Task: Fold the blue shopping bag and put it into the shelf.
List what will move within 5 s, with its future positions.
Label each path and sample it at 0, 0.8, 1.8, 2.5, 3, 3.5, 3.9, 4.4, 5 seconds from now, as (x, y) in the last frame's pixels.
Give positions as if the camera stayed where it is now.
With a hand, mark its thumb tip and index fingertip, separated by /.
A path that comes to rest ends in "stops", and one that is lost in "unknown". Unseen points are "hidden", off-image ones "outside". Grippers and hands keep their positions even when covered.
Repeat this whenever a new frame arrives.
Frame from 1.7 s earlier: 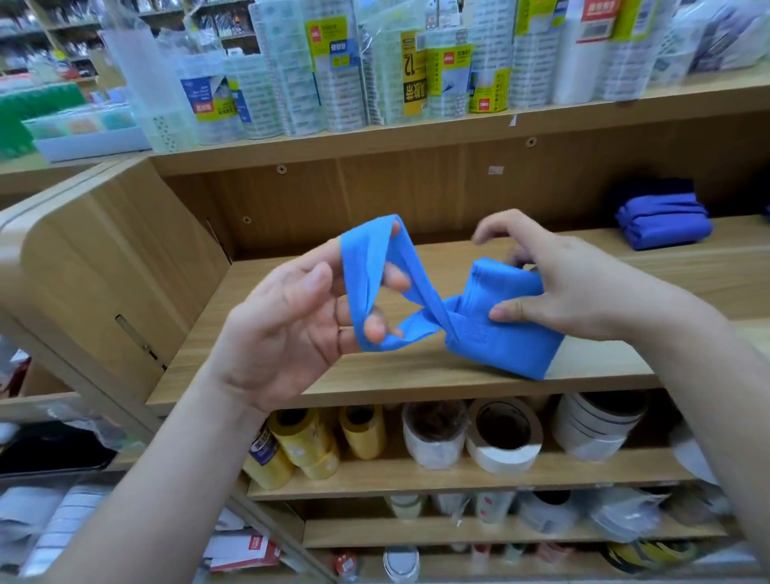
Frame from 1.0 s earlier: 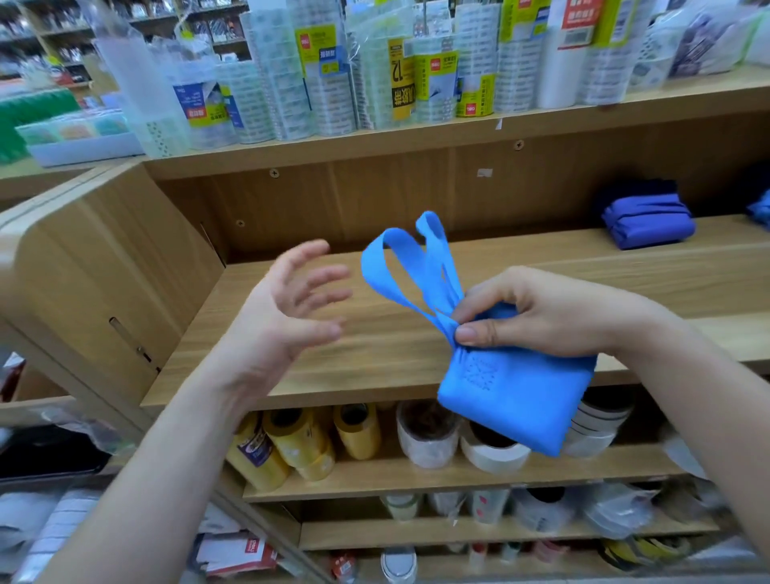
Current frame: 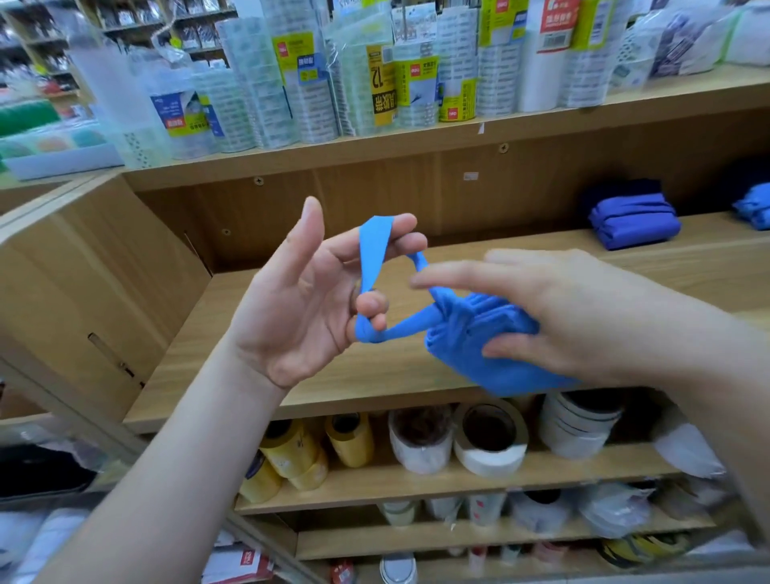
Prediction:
light blue shopping bag: (484, 340) (538, 414) (471, 309) (468, 341) (484, 329) (496, 318) (496, 295) (498, 274) (503, 299)
left hand: (315, 197)/(417, 230) (419, 300)/(387, 327) (406, 270)/(415, 268) (432, 284)/(437, 277) (430, 296)/(459, 269) (501, 366)/(452, 324) (490, 317)/(448, 313) (483, 344)/(482, 335) (502, 338)/(492, 308)
right hand: (481, 347)/(415, 283) (489, 354)/(462, 364) (479, 312)/(466, 291) (483, 332)/(465, 313) (500, 288)/(509, 260) (509, 284)/(506, 262) (489, 283)/(525, 255) (505, 269)/(538, 246) (582, 286)/(555, 294)

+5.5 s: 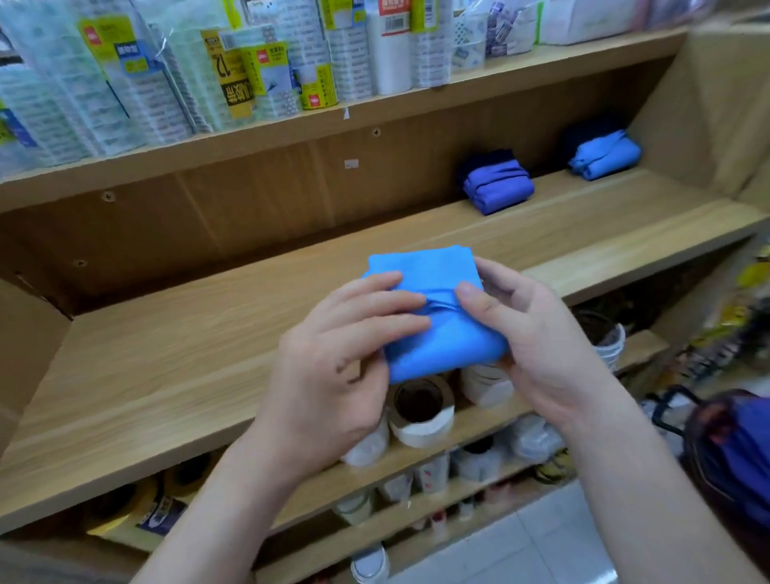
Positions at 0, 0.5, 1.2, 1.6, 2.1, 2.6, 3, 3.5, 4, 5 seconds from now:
light blue shopping bag: (436, 313) (584, 347) (662, 187) (644, 176) stops
left hand: (378, 343)/(423, 313) (569, 314)/(602, 280) (651, 163)/(632, 163) (625, 152)/(609, 154) (631, 147)/(606, 143) outside outside outside outside outside
right hand: (455, 294)/(444, 261) (624, 283)/(590, 274) outside (708, 195)/(698, 168) (732, 187)/(726, 158) outside outside outside outside outside

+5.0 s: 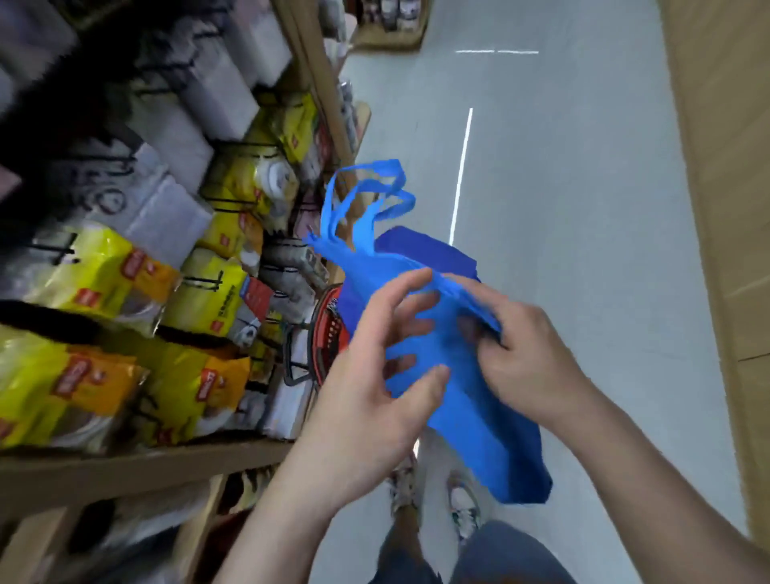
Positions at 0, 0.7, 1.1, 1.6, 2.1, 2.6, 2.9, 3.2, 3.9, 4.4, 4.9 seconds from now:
light blue shopping bag: (455, 367) outside outside hidden hidden hidden hidden hidden hidden hidden hidden
left hand: (437, 368)/(435, 274) outside unknown
right hand: (468, 329)/(419, 275) outside unknown

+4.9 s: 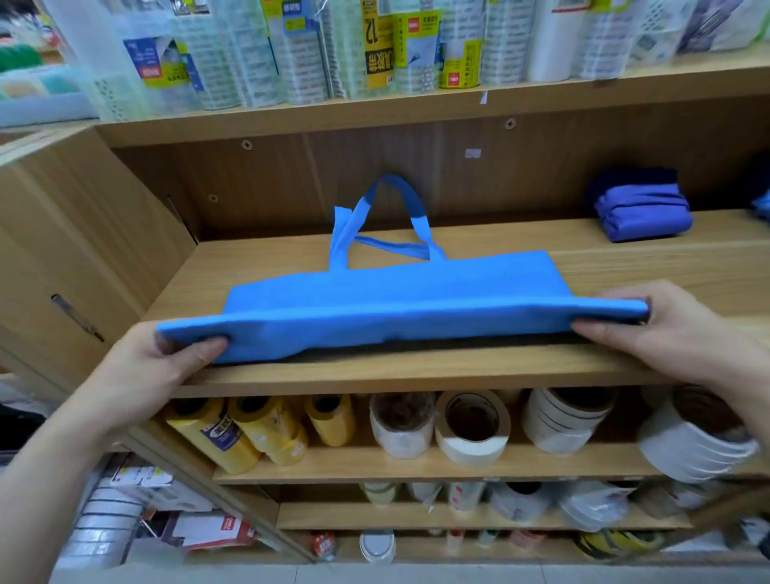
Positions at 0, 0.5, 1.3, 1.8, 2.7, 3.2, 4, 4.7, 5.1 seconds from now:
light blue shopping bag: (399, 308) (405, 324) (388, 332) (393, 291) (415, 328) (403, 296) (414, 305) (453, 315) (472, 319)
left hand: (219, 342)/(227, 328) (255, 328)/(236, 296) (260, 420)/(273, 363) (382, 334)/(361, 339) (373, 376)/(409, 336) (390, 302)/(382, 297) (401, 323)/(391, 288) (348, 350)/(345, 307) (319, 426)/(300, 419)
right hand: (566, 328)/(554, 316) (545, 286)/(571, 258) (381, 383)/(371, 356) (403, 340)/(426, 267) (388, 260)/(423, 220) (418, 262)/(409, 245) (378, 317)/(427, 296) (421, 316)/(463, 293) (438, 317)/(456, 294)

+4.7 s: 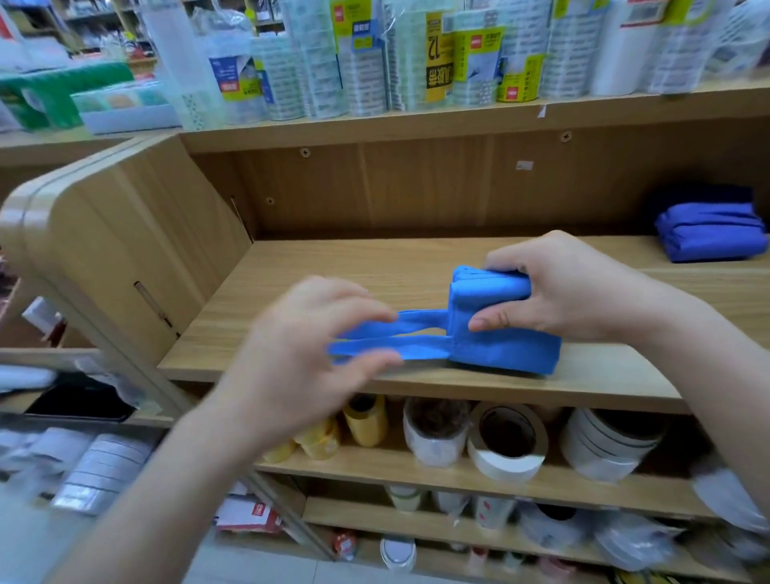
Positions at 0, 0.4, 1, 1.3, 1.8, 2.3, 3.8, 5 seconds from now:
light blue shopping bag: (500, 325) (519, 331) (479, 318) (519, 371) (569, 405) (518, 324) (501, 265) (498, 290)
left hand: (395, 352)/(394, 310) (362, 422)/(344, 414) (347, 225)/(420, 214) (357, 301)/(377, 230) (413, 314)/(389, 321) (382, 186)/(447, 183) (415, 154)/(474, 166) (467, 239)/(484, 228)
right hand: (467, 324)/(511, 305) (484, 327)/(502, 305) (470, 309)/(391, 287) (458, 320)/(451, 328) (489, 365)/(470, 377) (480, 326)/(407, 264) (493, 282)/(498, 229) (514, 264)/(530, 223)

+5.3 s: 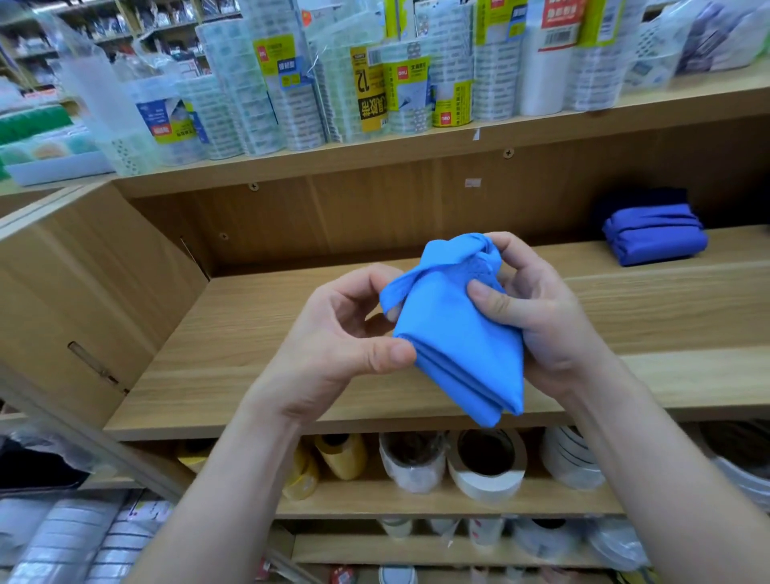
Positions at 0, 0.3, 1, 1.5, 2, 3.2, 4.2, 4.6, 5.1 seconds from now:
light blue shopping bag: (460, 325) (462, 318) (469, 276) (413, 303) (469, 313) (435, 335) (509, 406) (736, 473) outside
left hand: (428, 353)/(403, 315) (424, 320)/(407, 328) (447, 325)/(445, 320) (410, 285)/(424, 295) (444, 376)/(455, 312) (427, 300)/(428, 272) (480, 342)/(495, 328) (669, 393)/(703, 391) outside
right hand: (465, 292)/(460, 256) (469, 281)/(473, 255) (457, 266)/(514, 245) (413, 309)/(419, 272) (466, 300)/(477, 264) (452, 253)/(437, 315) (514, 471)/(546, 321) outside outside

